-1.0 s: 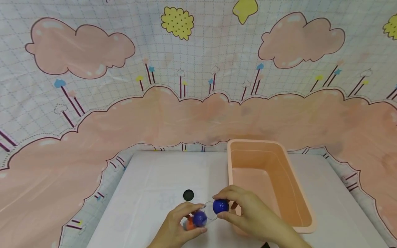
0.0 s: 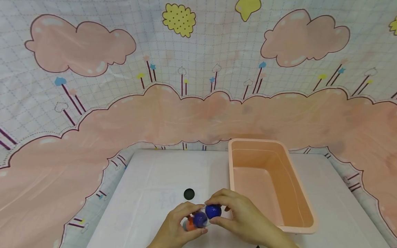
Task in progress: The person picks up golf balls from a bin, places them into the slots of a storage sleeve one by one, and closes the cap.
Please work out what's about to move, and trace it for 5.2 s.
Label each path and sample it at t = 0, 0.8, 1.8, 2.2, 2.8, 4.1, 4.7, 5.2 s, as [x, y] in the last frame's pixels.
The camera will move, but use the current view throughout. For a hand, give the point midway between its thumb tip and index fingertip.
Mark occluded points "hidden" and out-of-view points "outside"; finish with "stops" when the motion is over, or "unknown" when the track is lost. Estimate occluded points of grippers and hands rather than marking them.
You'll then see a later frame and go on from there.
blue golf ball: [213, 211] [204, 218] [200, 219] [194, 222] [184, 220] stops
clear plastic golf ball sleeve: [199, 220] [195, 224] [195, 225] [192, 226] [184, 224] stops
left hand: [202, 218] [198, 222] [196, 222] [192, 224] [184, 224] stops
right hand: [203, 213] [197, 219] [193, 219] [186, 222] [187, 210] [187, 196] [186, 195] [184, 194]

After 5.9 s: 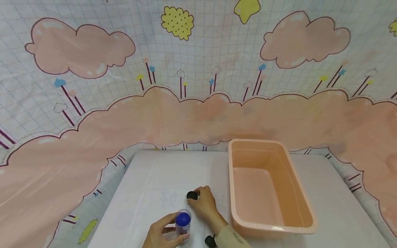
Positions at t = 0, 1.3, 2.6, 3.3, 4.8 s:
clear plastic golf ball sleeve: [183, 224] [187, 228] [191, 222] stops
round black cap: [192, 196] [195, 203] [197, 207] stops
left hand: [183, 224] [187, 228] [193, 219] [193, 218] [192, 213]
right hand: [187, 196] [186, 197] [189, 211] [188, 212] [188, 208]

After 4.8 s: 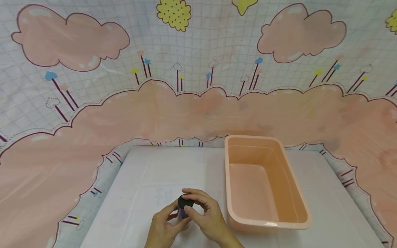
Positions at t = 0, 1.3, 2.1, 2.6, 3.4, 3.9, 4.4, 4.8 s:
right hand: [180, 202] [178, 204] [176, 203] [171, 201] [173, 203] [172, 203] stops

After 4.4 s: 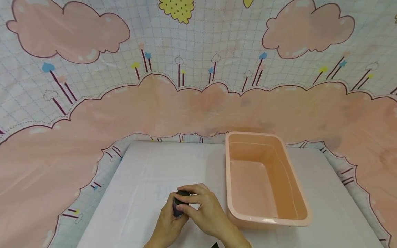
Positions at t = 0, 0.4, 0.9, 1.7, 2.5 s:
clear plastic golf ball sleeve: [178, 209] [178, 209] [180, 205] [185, 184] [187, 180]
round black cap: [182, 197] [181, 198] [183, 194] [184, 175] [187, 170]
left hand: [185, 202] [184, 202] [186, 198] [188, 179] [190, 174]
right hand: [172, 202] [172, 203] [173, 198] [189, 185] [187, 190]

